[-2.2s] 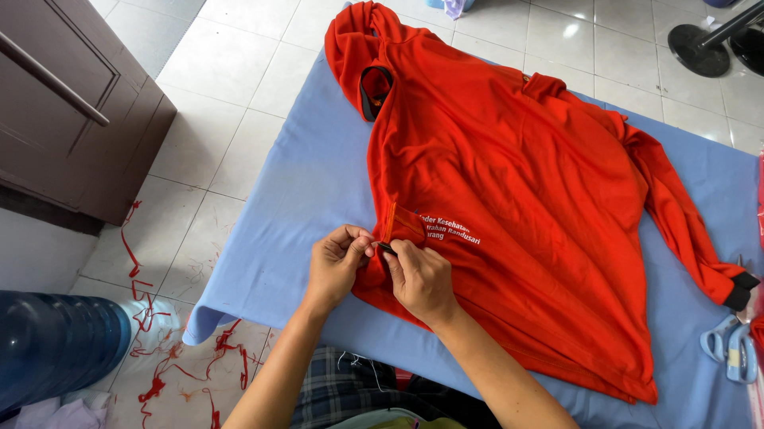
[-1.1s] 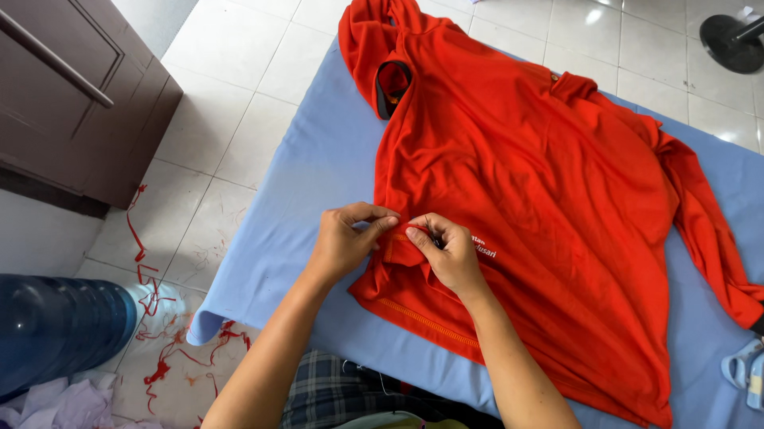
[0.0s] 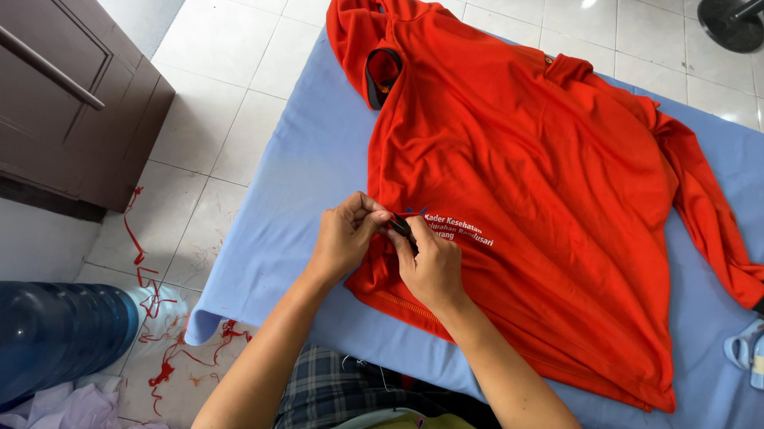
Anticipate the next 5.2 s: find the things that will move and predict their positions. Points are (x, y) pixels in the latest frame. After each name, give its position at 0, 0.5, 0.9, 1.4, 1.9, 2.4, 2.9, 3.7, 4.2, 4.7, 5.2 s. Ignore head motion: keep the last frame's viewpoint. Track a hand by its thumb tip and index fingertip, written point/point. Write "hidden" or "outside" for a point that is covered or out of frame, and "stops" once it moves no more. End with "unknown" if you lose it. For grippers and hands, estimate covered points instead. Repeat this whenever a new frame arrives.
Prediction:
small black thread snips: (403, 229) (401, 222) (401, 223) (441, 216) (426, 230) (411, 251) (407, 254) (375, 284) (375, 284) (387, 267) (387, 268)
left hand: (386, 216)/(385, 219) (390, 221)/(386, 223) (393, 223)/(389, 227) (323, 195)/(345, 213) (352, 281)/(335, 258) (362, 296)/(366, 294) (339, 304)/(341, 301) (303, 307)/(314, 318) (305, 289)/(315, 299) (313, 292)/(323, 303) (303, 285)/(316, 281)
right hand: (390, 237)/(402, 241) (393, 233)/(404, 234) (396, 235)/(404, 237) (421, 226)/(424, 222) (403, 239)/(409, 220) (389, 264)/(392, 255) (382, 272)/(397, 254) (347, 294)/(348, 265) (350, 295)/(351, 278) (360, 273)/(382, 286) (364, 275)/(370, 284)

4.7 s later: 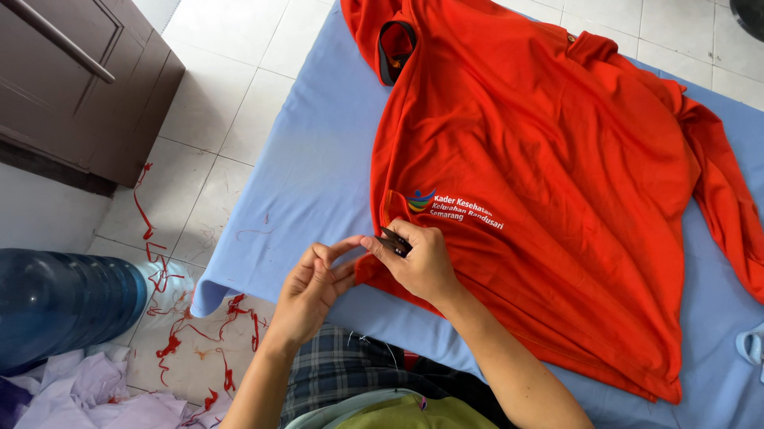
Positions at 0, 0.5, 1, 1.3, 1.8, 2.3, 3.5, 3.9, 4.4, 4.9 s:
small black thread snips: (394, 243) (393, 244) (391, 246) (392, 244) (365, 246) (358, 246) (463, 212) (438, 219) (471, 201) (473, 196)
left hand: (318, 264)/(328, 277) (308, 257)/(322, 254) (353, 250)/(355, 250) (345, 247)/(352, 252) (338, 247)/(345, 251) (342, 248)/(343, 249) (219, 270)/(258, 276) (164, 272)/(114, 270) (319, 235)/(324, 239) (308, 236)/(313, 213)
right hand: (366, 248)/(388, 262) (370, 251)/(376, 260) (369, 251)/(378, 263) (371, 248)/(378, 253) (362, 258)/(368, 255) (362, 255)/(365, 251) (431, 210)/(443, 226) (407, 244)/(433, 233) (447, 218)/(442, 210) (443, 202)/(438, 202)

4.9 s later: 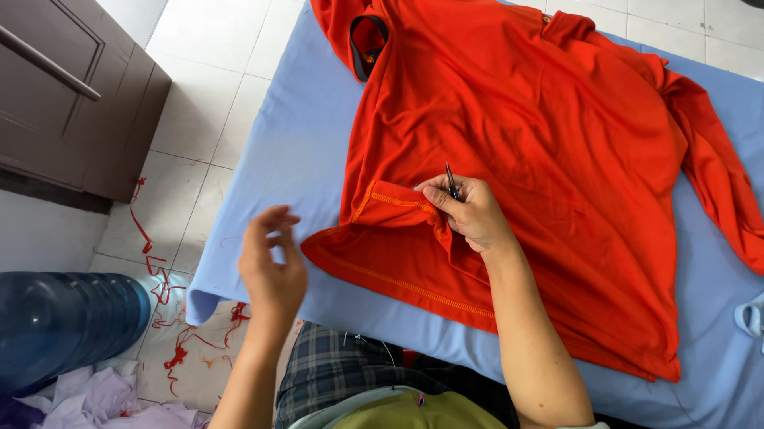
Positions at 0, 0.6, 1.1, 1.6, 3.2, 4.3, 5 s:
red long-sleeved shirt: (511, 153) (512, 150) (509, 151) (510, 153) (589, 175) (589, 175) (496, 155)
small black thread snips: (452, 186) (465, 178) (401, 212) (387, 222) (514, 293) (638, 288) (561, 258)
left hand: (288, 239)/(290, 216) (362, 212)/(364, 211) (349, 212)/(355, 215) (347, 212)/(351, 216) (294, 234)/(265, 215) (346, 146)/(345, 126) (480, 298)/(484, 285)
right hand: (423, 195)/(419, 194) (447, 173)/(450, 165) (375, 222)/(375, 213) (373, 227)/(374, 225) (484, 277)/(479, 286) (594, 281)/(598, 281) (518, 275)/(530, 275)

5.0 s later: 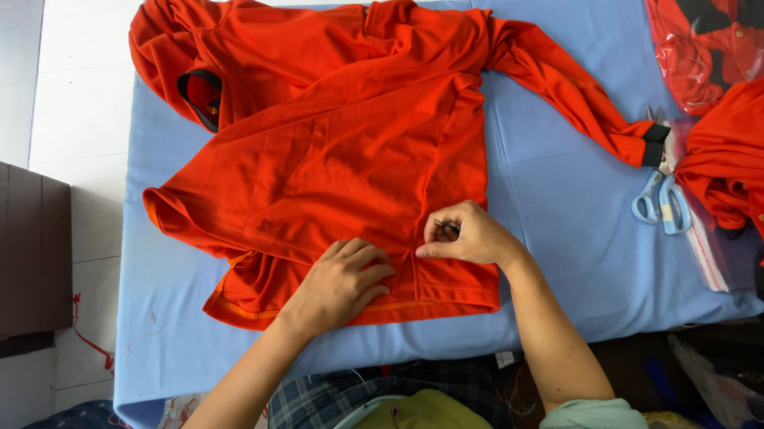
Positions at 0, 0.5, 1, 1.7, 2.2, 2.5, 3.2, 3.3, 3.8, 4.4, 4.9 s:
small black thread snips: (448, 229) (424, 262) (480, 205) (476, 196) (419, 206) (407, 212) (385, 224) (385, 223) (383, 214) (436, 198) (485, 176)
left hand: (391, 295)/(391, 281) (359, 219)/(353, 230) (358, 218)/(349, 219) (379, 228)/(372, 225) (379, 221)/(366, 214) (369, 216)/(369, 217) (367, 214)/(365, 219) (367, 215)/(365, 218) (371, 216)/(367, 223) (357, 211)/(361, 219) (125, 303)/(161, 296)
right hand: (416, 260)/(428, 255) (420, 310)/(424, 279) (454, 223)/(458, 225) (440, 205)/(444, 197) (408, 220)/(399, 210) (395, 227)/(391, 205) (383, 236)/(392, 229) (383, 236)/(392, 230) (382, 225)/(391, 225) (415, 192)/(418, 198) (466, 177)/(476, 196)

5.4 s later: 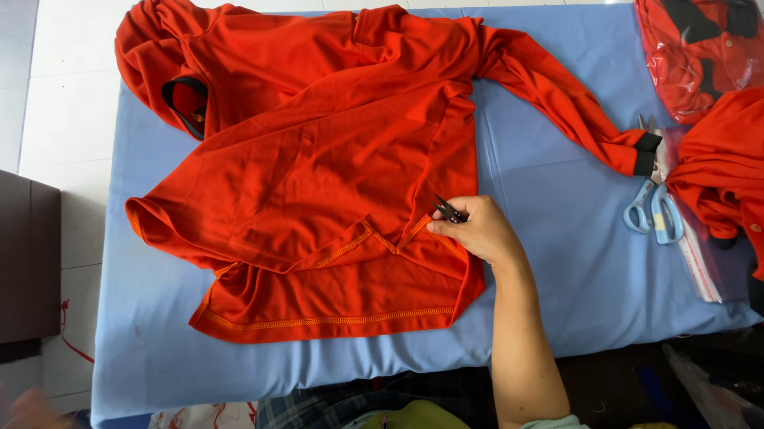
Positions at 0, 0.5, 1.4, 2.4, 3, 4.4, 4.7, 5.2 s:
small black thread snips: (449, 212) (437, 212) (422, 219) (426, 233) (426, 245) (403, 283) (427, 226) (429, 217)
left hand: (46, 392)/(47, 374) (414, 233)/(417, 216) (407, 241)/(405, 226) (400, 229)/(404, 231) (408, 243)/(414, 246) (61, 369)/(48, 370) (342, 257)/(340, 233) (397, 226)/(398, 225)
right hand: (430, 235)/(435, 226) (415, 236)/(416, 224) (399, 225)/(408, 233) (415, 244)/(416, 257) (420, 254)/(422, 271) (388, 308)/(391, 304) (405, 244)/(401, 243) (401, 224)/(399, 220)

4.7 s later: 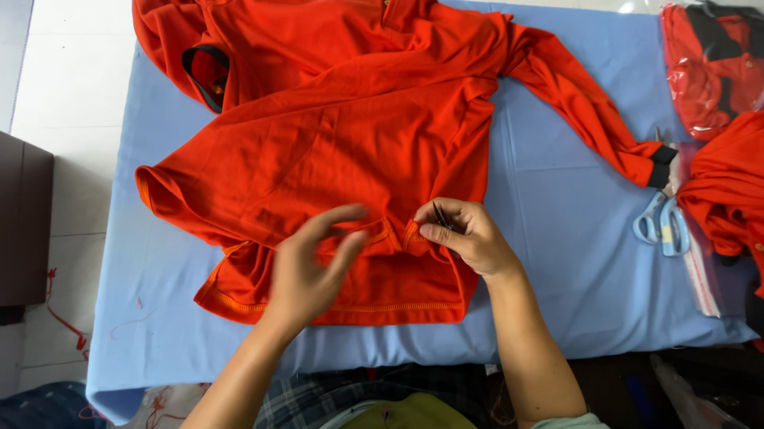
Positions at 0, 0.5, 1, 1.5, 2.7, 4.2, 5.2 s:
red long-sleeved shirt: (349, 148) (350, 146) (346, 147) (345, 148) (335, 161) (340, 153) (342, 155)
small black thread snips: (444, 219) (447, 210) (432, 213) (430, 215) hidden (570, 180) (485, 200)
left hand: (359, 243)/(358, 218) (413, 217)/(414, 216) (407, 215)/(412, 216) (408, 214)/(417, 219) (184, 307)/(192, 305) (109, 213)/(102, 199) (134, 250)/(128, 241)
right hand: (421, 236)/(416, 235) (418, 215)/(416, 211) (417, 218)/(416, 225) (417, 216)/(417, 228) (479, 182)/(483, 182) (570, 171)/(554, 185) (456, 214)/(456, 216)

